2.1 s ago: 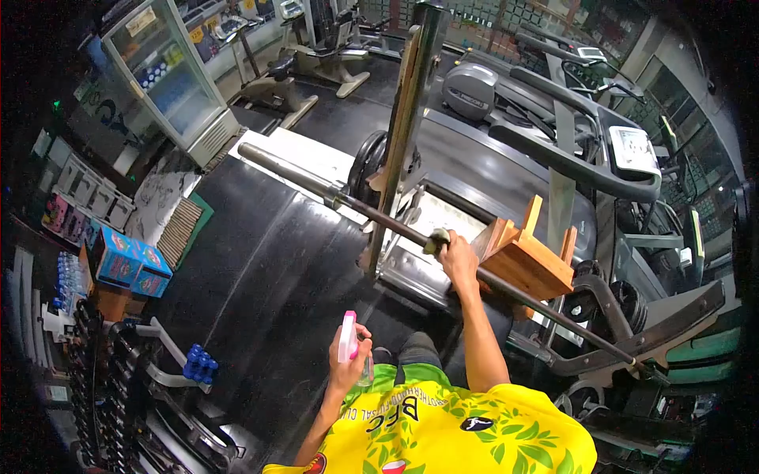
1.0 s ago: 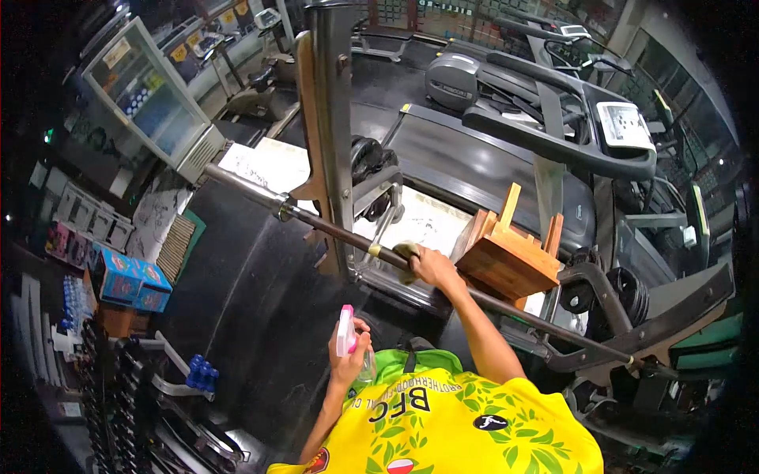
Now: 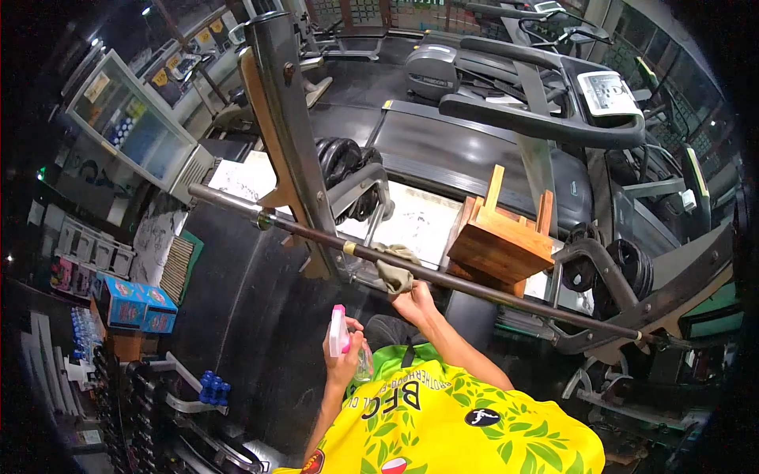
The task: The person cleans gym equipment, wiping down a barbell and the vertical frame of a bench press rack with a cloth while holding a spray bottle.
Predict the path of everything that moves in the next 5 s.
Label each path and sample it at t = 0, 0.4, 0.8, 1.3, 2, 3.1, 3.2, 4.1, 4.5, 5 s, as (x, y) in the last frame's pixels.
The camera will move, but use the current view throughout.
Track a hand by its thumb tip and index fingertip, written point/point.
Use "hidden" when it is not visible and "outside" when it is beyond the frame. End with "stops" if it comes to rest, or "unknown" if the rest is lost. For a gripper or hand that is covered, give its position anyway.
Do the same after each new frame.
clear spray bottle with pink nozzle: (346, 341) (338, 348) (351, 345) (348, 354) (350, 339) (324, 205) (332, 197) (371, 221) stops
olive-beige cleaning cloth: (396, 267) (411, 297) (414, 264) (399, 267) (403, 267) (425, 257) (418, 267) (427, 199) (346, 179) (355, 172)
left hand: (360, 331)/(356, 326) (351, 338)/(348, 334) (366, 337)/(360, 330) (364, 347)/(359, 340) (365, 331)/(359, 324) (337, 191)/(331, 190) (344, 183)/(335, 181) (370, 201)/(365, 206) (370, 207)/(366, 210) (370, 211)/(365, 214)
right hand: (407, 271)/(391, 263) (421, 296)/(407, 289) (424, 282)/(413, 253) (422, 272)/(414, 257) (418, 263)/(415, 254) (434, 261)/(432, 254) (430, 268)/(426, 260) (432, 197)/(430, 191) (352, 199)/(344, 182) (364, 181)/(354, 175)

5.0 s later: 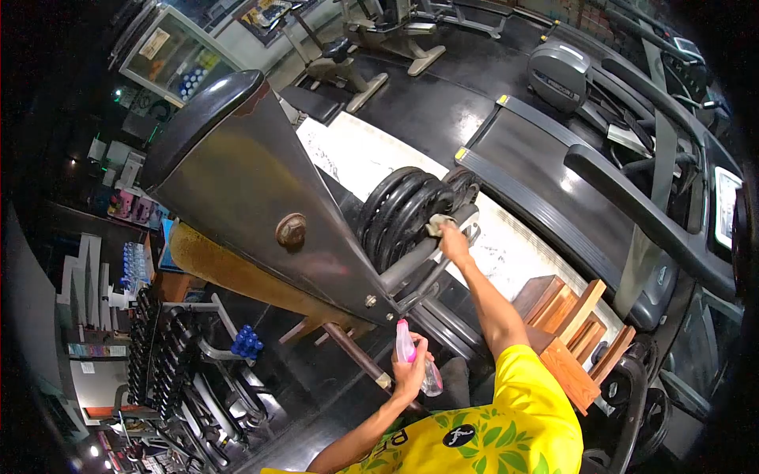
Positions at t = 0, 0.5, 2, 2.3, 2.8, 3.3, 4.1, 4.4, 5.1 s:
clear spray bottle with pink nozzle: (415, 357) (413, 358) (378, 429) (338, 442) (331, 455) (344, 472) (350, 446) (346, 440) (356, 440)
olive-beige cleaning cloth: (439, 225) (444, 242) (488, 367) (448, 419) (435, 448) (464, 415) (462, 422) (460, 426) outside
left hand: (424, 340)/(418, 337) (421, 342)/(417, 339) (400, 436)/(400, 426) (355, 450)/(356, 444) (345, 464)/(347, 457) outside/(359, 471) (366, 451)/(367, 445) (362, 445)/(363, 439) (372, 446)/(374, 439)
right hand: (445, 241)/(436, 228) (440, 264)/(444, 244) (493, 385)/(490, 366) (438, 440)/(441, 424) (445, 463)/(461, 452) (472, 410)/(483, 403) (474, 435)/(475, 420) (476, 439)/(473, 426) outside

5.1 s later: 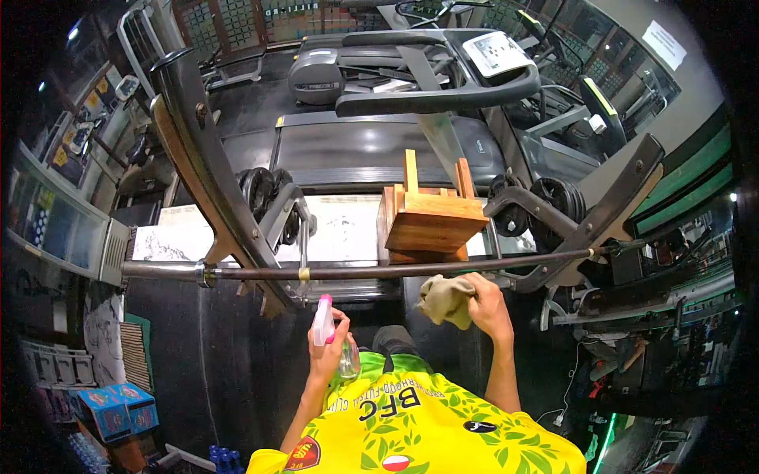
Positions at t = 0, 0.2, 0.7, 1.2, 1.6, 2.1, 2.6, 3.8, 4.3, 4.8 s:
clear spray bottle with pink nozzle: (331, 333) (333, 335) (330, 337) (341, 338) (346, 335) (351, 331) (364, 317) (429, 318) (429, 313) (420, 327)
olive-beige cleaning cloth: (446, 300) (450, 284) (434, 259) (428, 274) (433, 265) (431, 265) (434, 275) (448, 266) (452, 312) (467, 292)
left hand: (347, 323)/(342, 317) (350, 324)/(345, 319) (345, 325)/(339, 321) (355, 328)/(351, 323) (361, 327)/(356, 322) (369, 323)/(363, 319) (384, 310)/(377, 306) (435, 304)/(427, 301) (437, 300)/(431, 296) (432, 314)/(425, 310)
right hand: (474, 293)/(462, 281) (470, 259)/(460, 248) (443, 263)/(445, 247) (423, 257)/(431, 261) (435, 269)/(439, 255) (437, 260)/(444, 260) (432, 257)/(439, 263) (461, 276)/(451, 262) (465, 304)/(457, 293) (476, 281)/(469, 273)

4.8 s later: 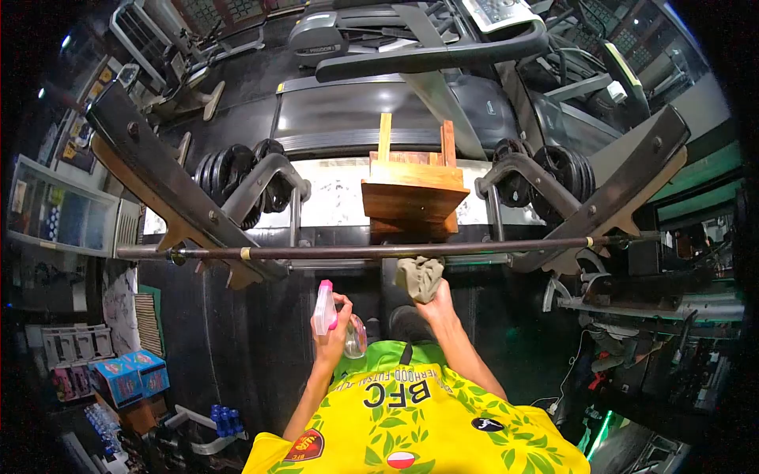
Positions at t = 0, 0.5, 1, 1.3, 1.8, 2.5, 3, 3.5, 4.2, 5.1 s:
clear spray bottle with pink nozzle: (334, 318) (335, 319) (328, 324) (342, 319) (390, 311) (435, 336) (443, 333) (414, 338) (416, 339) (436, 320)
olive-beige cleaning cloth: (419, 277) (426, 248) (429, 243) (423, 242) (422, 242) (494, 247) (441, 258) (447, 257) (480, 279) (467, 248)
left hand: (349, 305)/(343, 300) (353, 310)/(347, 304) (344, 316)/(340, 308) (359, 309)/(355, 303) (397, 293)/(387, 290) (438, 317)/(428, 314) (448, 314)/(439, 311) (419, 321)/(409, 318) (420, 323)/(412, 320) (445, 305)/(437, 301)
right hand: (431, 265)/(422, 257) (434, 248)/(437, 234) (432, 247)/(438, 235) (433, 246)/(438, 235) (428, 250)/(431, 238) (506, 244)/(502, 237) (427, 235)/(426, 242) (434, 237)/(432, 237) (497, 278)/(490, 273) (471, 248)/(469, 230)

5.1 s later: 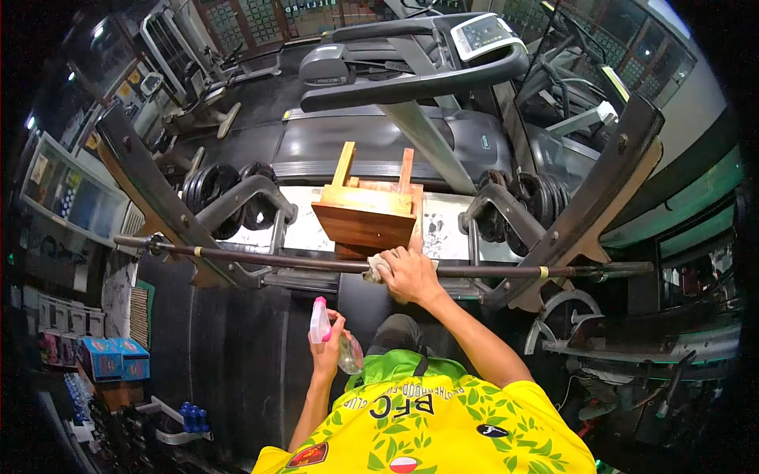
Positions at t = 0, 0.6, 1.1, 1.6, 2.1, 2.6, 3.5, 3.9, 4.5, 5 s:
clear spray bottle with pink nozzle: (331, 333) (331, 337) (342, 339) (345, 361) (369, 416) (386, 430) (397, 365) (405, 337) (392, 329) (383, 337)
olive-beige cleaning cloth: (377, 268) (377, 272) (378, 264) (405, 275) (448, 289) (435, 291) (470, 284) (475, 293) (465, 279) (491, 280)
left hand: (342, 320)/(335, 315) (339, 323)/(333, 318) (346, 324)/(338, 320) (347, 347)/(340, 341) (372, 403)/(365, 400) (391, 418)/(379, 412) (400, 347)/(392, 346) (412, 320)/(404, 318) (402, 313)/(393, 308) (395, 322)/(386, 317)
right hand: (380, 267)/(383, 251) (377, 264)/(394, 263) (387, 278)/(385, 256) (428, 284)/(412, 277) (482, 303)/(471, 299) (440, 272)/(428, 274) (486, 275)/(465, 274) (504, 286)/(498, 278) (493, 241)/(488, 235) (524, 246)/(525, 231)

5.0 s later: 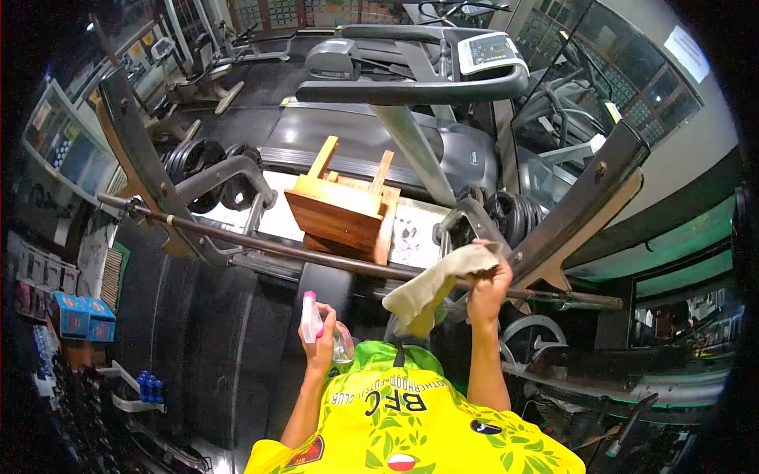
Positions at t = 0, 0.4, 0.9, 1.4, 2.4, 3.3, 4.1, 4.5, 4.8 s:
clear spray bottle with pink nozzle: (321, 327) (316, 332) (315, 334) (326, 331) (324, 331) (335, 327) (335, 329) (339, 328) (343, 329)
olive-beige cleaning cloth: (434, 288) (400, 279) (418, 279) (412, 290) (423, 294) (426, 307) (450, 265) (436, 309) (463, 260)
left hand: (334, 314)/(328, 309) (330, 318)/(323, 314) (326, 320)/(320, 315) (339, 319)/(333, 313) (338, 319)/(331, 311) (350, 317)/(344, 308) (350, 320)/(345, 313) (355, 318)/(349, 313) (356, 319)/(351, 314)
right hand: (475, 259)/(477, 243) (419, 290)/(414, 267) (440, 269)/(433, 251) (415, 273)/(419, 263) (431, 308)/(421, 296) (449, 299)/(430, 292) (454, 271)/(459, 271) (451, 314)/(444, 314) (478, 281)/(472, 272)

